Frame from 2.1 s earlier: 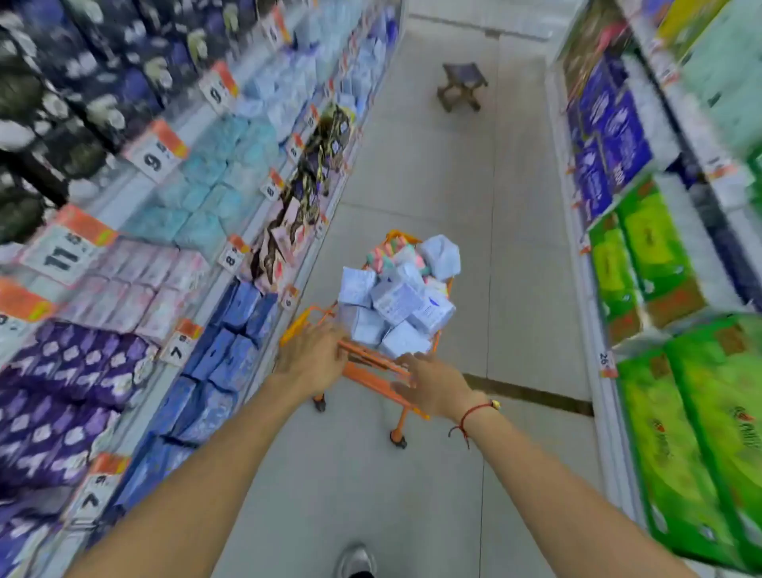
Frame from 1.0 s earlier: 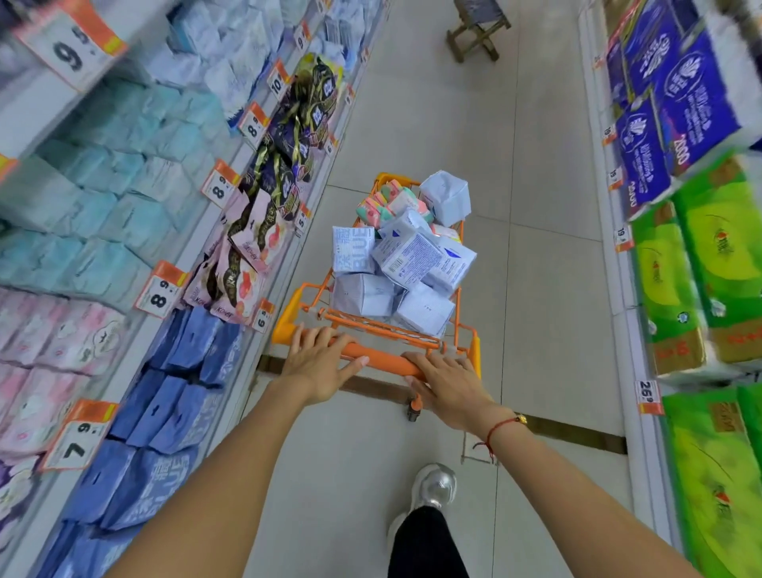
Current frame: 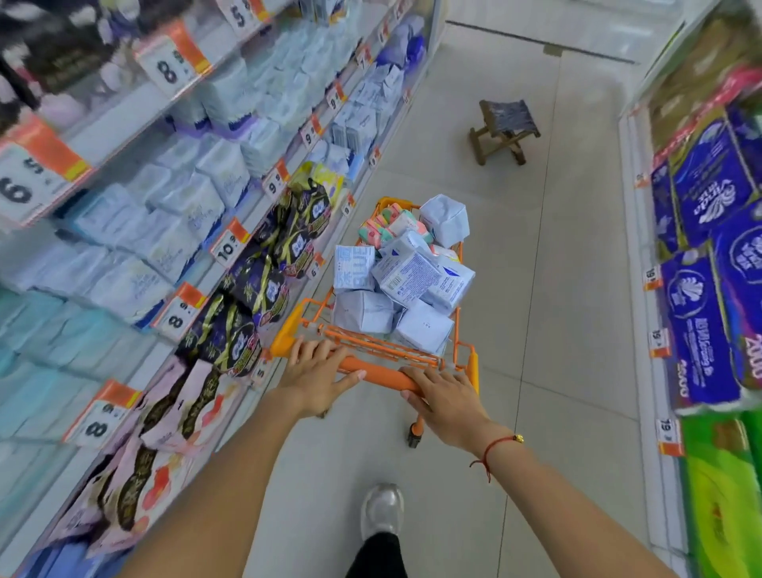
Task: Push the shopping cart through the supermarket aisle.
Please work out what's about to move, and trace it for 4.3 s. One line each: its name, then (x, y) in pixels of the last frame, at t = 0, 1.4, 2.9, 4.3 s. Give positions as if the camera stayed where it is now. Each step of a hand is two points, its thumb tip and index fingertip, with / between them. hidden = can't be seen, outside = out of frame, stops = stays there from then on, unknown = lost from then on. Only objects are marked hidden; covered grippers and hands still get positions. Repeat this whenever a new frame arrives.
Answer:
orange shopping cart: (387, 316) (473, 61) outside outside
left hand: (366, 368)/(353, 356) (477, 62)/(453, 96) outside/(460, 1) outside
right hand: (401, 387)/(397, 362) (489, 90)/(479, 98) (488, 2)/(481, 8) outside

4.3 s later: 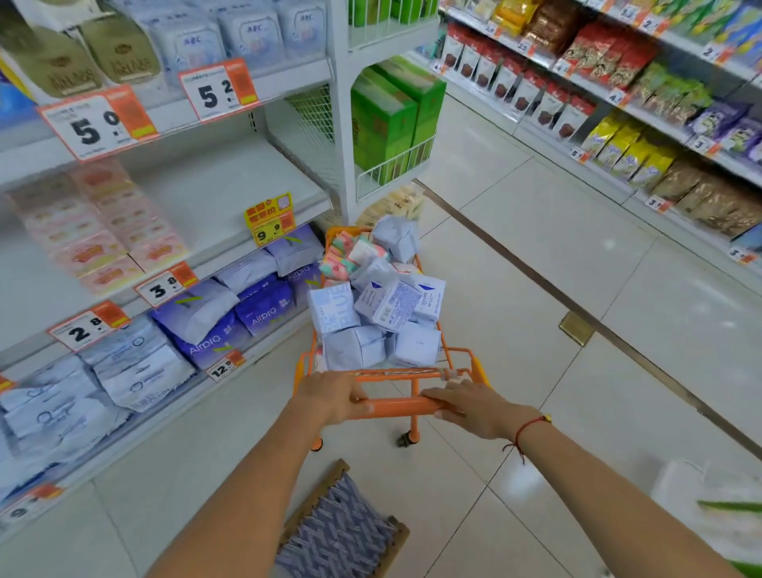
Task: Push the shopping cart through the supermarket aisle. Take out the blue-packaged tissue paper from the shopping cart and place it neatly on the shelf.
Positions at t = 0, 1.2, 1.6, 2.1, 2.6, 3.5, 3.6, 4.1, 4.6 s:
orange shopping cart: (381, 340) (415, 328) (428, 326) (423, 322) (386, 322) (359, 313) stops
light blue tissue pack: (387, 300) (387, 300) (387, 300) (387, 300) (387, 300) (322, 230) (309, 233) (267, 232) (233, 262)
left hand: (378, 405)/(373, 400) (320, 258)/(330, 242) (332, 275)/(346, 247) (322, 315)/(324, 292) (284, 349)/(287, 320) (298, 223)/(308, 231) (293, 213)/(299, 222) (238, 222)/(252, 229) (197, 248)/(229, 260)
right hand: (435, 409)/(422, 393) (455, 318)/(481, 336) (466, 312)/(495, 325) (471, 304)/(490, 307) (437, 284)/(444, 282) (314, 236)/(317, 209) (305, 232)/(301, 220) (266, 230)/(262, 210) (247, 262)/(248, 256)

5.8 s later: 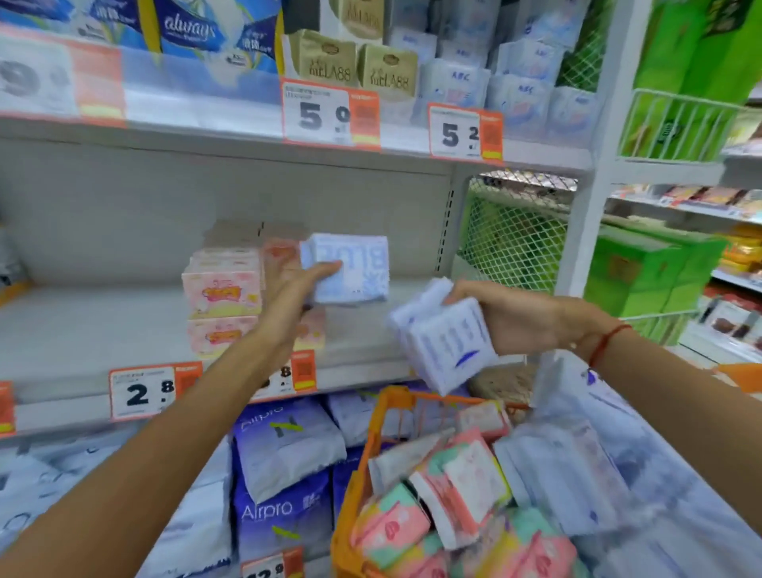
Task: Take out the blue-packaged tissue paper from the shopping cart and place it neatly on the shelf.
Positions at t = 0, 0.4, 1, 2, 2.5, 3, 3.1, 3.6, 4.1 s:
light blue tissue pack: (444, 340) (471, 309) (454, 266) (402, 294) (403, 296) (388, 307) (379, 310) (346, 302) (341, 287)
light blue tissue pack: (346, 267) (275, 255) (312, 245) (352, 284) (346, 271) (346, 271) (346, 271) hidden hidden
left hand: (344, 264)/(334, 253) (265, 239)/(274, 255) (317, 236)/(312, 227) (375, 264)/(378, 259) (387, 293)/(384, 299) (327, 256)/(331, 258) (321, 263)/(331, 265) (335, 275)/(325, 287) (344, 287)/(335, 265)
right hand: (435, 308)/(425, 328) (486, 264)/(462, 295) (458, 231)/(441, 247) (426, 302)/(419, 291) (401, 288)/(398, 292) (404, 303)/(370, 290) (381, 313)/(341, 287) (357, 309)/(354, 260) (342, 294)/(352, 256)

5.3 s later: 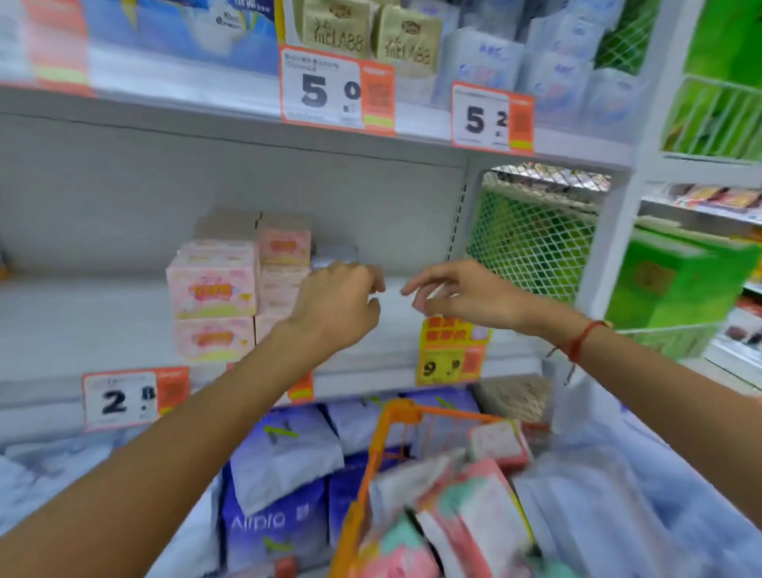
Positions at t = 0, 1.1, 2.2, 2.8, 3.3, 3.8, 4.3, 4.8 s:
light blue tissue pack: (583, 507) (560, 461) (416, 331) (301, 241) (289, 224) (280, 210) (365, 275) (367, 277)
light blue tissue pack: hidden (638, 462) (512, 294) (408, 245) (349, 295) (343, 290) stops
left hand: (375, 293)/(385, 280) (543, 452)/(543, 437) (366, 291)/(425, 325) (326, 250)/(291, 229) (323, 250)/(271, 208) (314, 234)/(270, 196) (316, 232)/(360, 269) (383, 295)/(362, 250)
right hand: (422, 309)/(402, 298) (565, 386)/(584, 353) (530, 278)/(496, 298) (420, 228)/(423, 237) (355, 277)/(362, 285) (341, 307)/(349, 259) (370, 269)/(367, 235) (386, 298)/(398, 242)

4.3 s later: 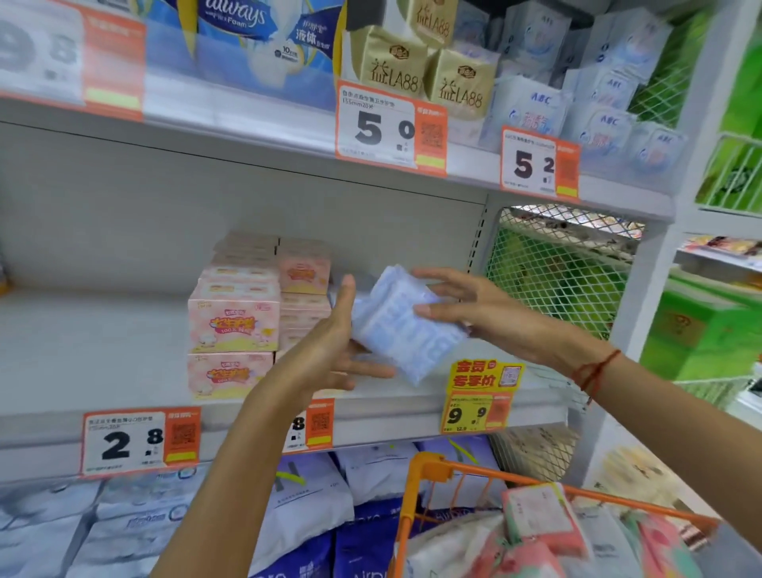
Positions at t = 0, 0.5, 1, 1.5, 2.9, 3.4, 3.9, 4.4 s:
light blue tissue pack: (407, 323) (401, 321) (374, 363) stops
light blue tissue pack: hidden hidden hidden hidden outside outside (639, 478) (370, 289)
light blue tissue pack: outside outside outside outside outside outside outside (513, 318)
left hand: (358, 274)/(397, 314) (416, 340)/(392, 290) (364, 371)/(379, 319) (407, 354)/(423, 351) outside outside/(705, 435) (642, 503)/(600, 414) (393, 296)/(376, 269)
right hand: (412, 316)/(405, 278) (420, 345)/(430, 283) (390, 378)/(394, 324) (501, 393)/(486, 384) outside/(719, 506) outside/(729, 510) outside (509, 295)/(502, 306)

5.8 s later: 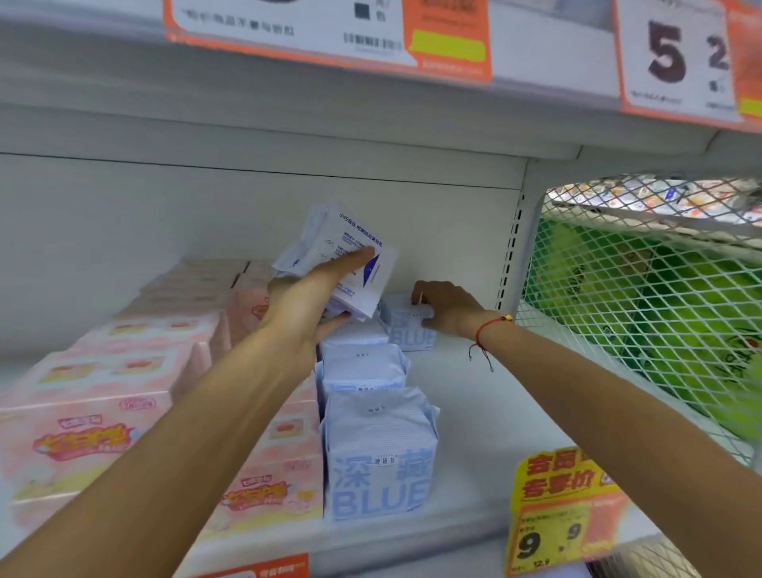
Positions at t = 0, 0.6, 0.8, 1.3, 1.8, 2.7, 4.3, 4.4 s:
light blue tissue pack: (339, 262) (461, 249) (462, 277) (443, 353) (440, 354) (433, 352) outside outside
light blue tissue pack: (408, 323) (429, 320) stops
left hand: (371, 254)/(351, 250) (462, 299)/(421, 221) (411, 260)/(426, 268) (427, 349)/(435, 316) (419, 334)/(442, 323) (405, 334)/(426, 324) unknown
right hand: (426, 321)/(416, 302) (490, 225)/(444, 260) (489, 277)/(466, 255) (451, 366)/(452, 320) (445, 357)/(455, 337) (435, 368)/(447, 351) unknown

